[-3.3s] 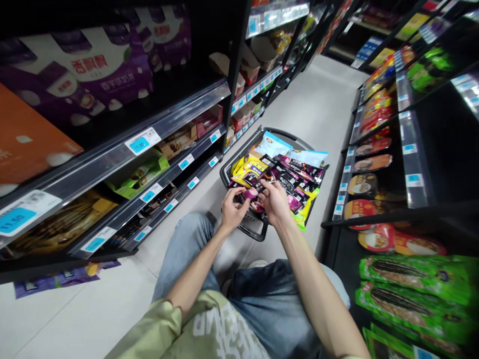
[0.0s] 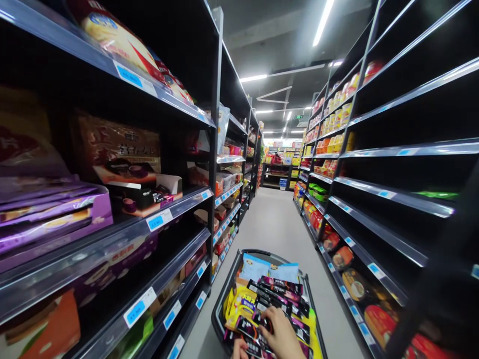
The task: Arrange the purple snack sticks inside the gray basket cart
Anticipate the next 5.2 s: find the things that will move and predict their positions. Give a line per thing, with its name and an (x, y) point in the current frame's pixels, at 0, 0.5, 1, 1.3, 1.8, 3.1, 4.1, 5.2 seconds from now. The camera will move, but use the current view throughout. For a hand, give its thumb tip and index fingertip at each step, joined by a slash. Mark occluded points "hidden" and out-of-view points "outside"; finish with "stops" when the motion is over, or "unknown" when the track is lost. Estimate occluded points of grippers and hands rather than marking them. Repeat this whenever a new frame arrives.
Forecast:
bunch of purple snack sticks: (251, 329) (251, 329) (251, 329) (260, 325) (269, 314) (254, 318) (252, 316) (249, 326)
right hand: (264, 326)/(261, 320) (275, 331)/(272, 320) (268, 296)/(270, 309) (259, 322)/(261, 330) (262, 310)/(262, 317) (276, 315)/(275, 301) (251, 346)/(261, 336) (247, 332)/(257, 330)

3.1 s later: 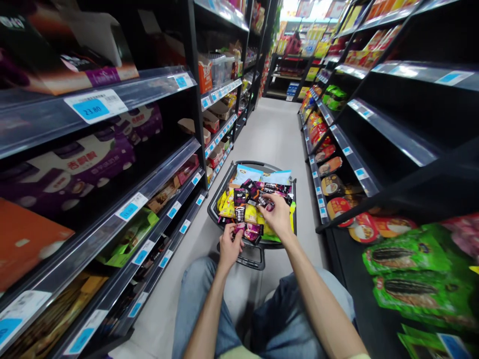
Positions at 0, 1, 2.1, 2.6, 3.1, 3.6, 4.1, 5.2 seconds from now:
bunch of purple snack sticks: (240, 209) (238, 209) (236, 215) (234, 212) (236, 212) (239, 213) (237, 212) (234, 220)
left hand: (241, 229)/(237, 227) (239, 229)/(238, 227) (237, 228)/(230, 216) (235, 226)/(237, 229) (236, 226)/(238, 227) (241, 230)/(229, 218) (231, 226)/(231, 222) (226, 229)/(227, 222)
right hand: (260, 206)/(260, 197) (236, 227)/(245, 220) (233, 219)/(242, 217) (233, 221)/(238, 216) (234, 225)/(242, 220) (237, 215)/(248, 214) (237, 218)/(245, 212) (235, 216)/(241, 220)

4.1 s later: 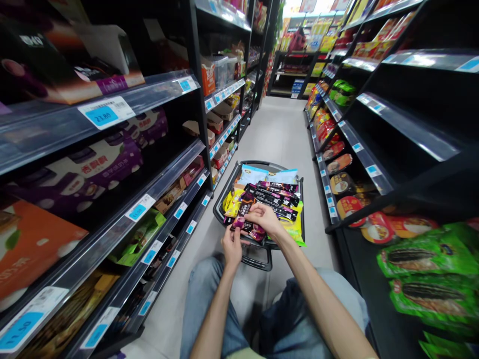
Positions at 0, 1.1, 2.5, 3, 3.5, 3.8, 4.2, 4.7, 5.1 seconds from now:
bunch of purple snack sticks: (243, 212) (241, 220) (94, 73) (97, 73) (101, 70) stops
bunch of purple snack sticks: hidden hidden hidden hidden hidden (252, 203) (252, 203) (252, 207) (243, 222)
right hand: (243, 218)/(251, 212) (241, 216)/(247, 220) (177, 91)/(174, 91) (114, 61)/(104, 64) (142, 87)/(127, 91) (257, 190)/(254, 191) (261, 214)/(261, 205) (259, 218)/(257, 209) (253, 232)/(252, 222)

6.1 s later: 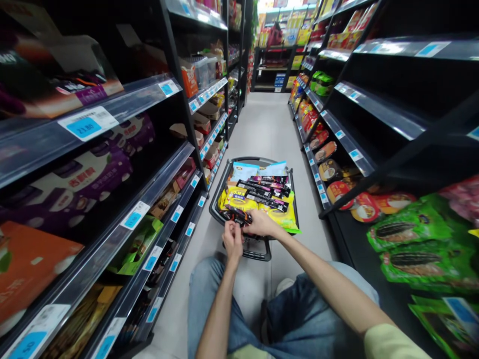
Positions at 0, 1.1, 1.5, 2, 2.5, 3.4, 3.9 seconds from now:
bunch of purple snack sticks: (239, 216) (247, 209) (241, 210) (239, 208) (240, 212) stops
right hand: (243, 228)/(245, 223) (243, 210)/(247, 206) (242, 215)/(242, 210) (241, 212)/(244, 207) (249, 196)/(248, 203) (241, 204)/(246, 205) (231, 223)/(237, 210)

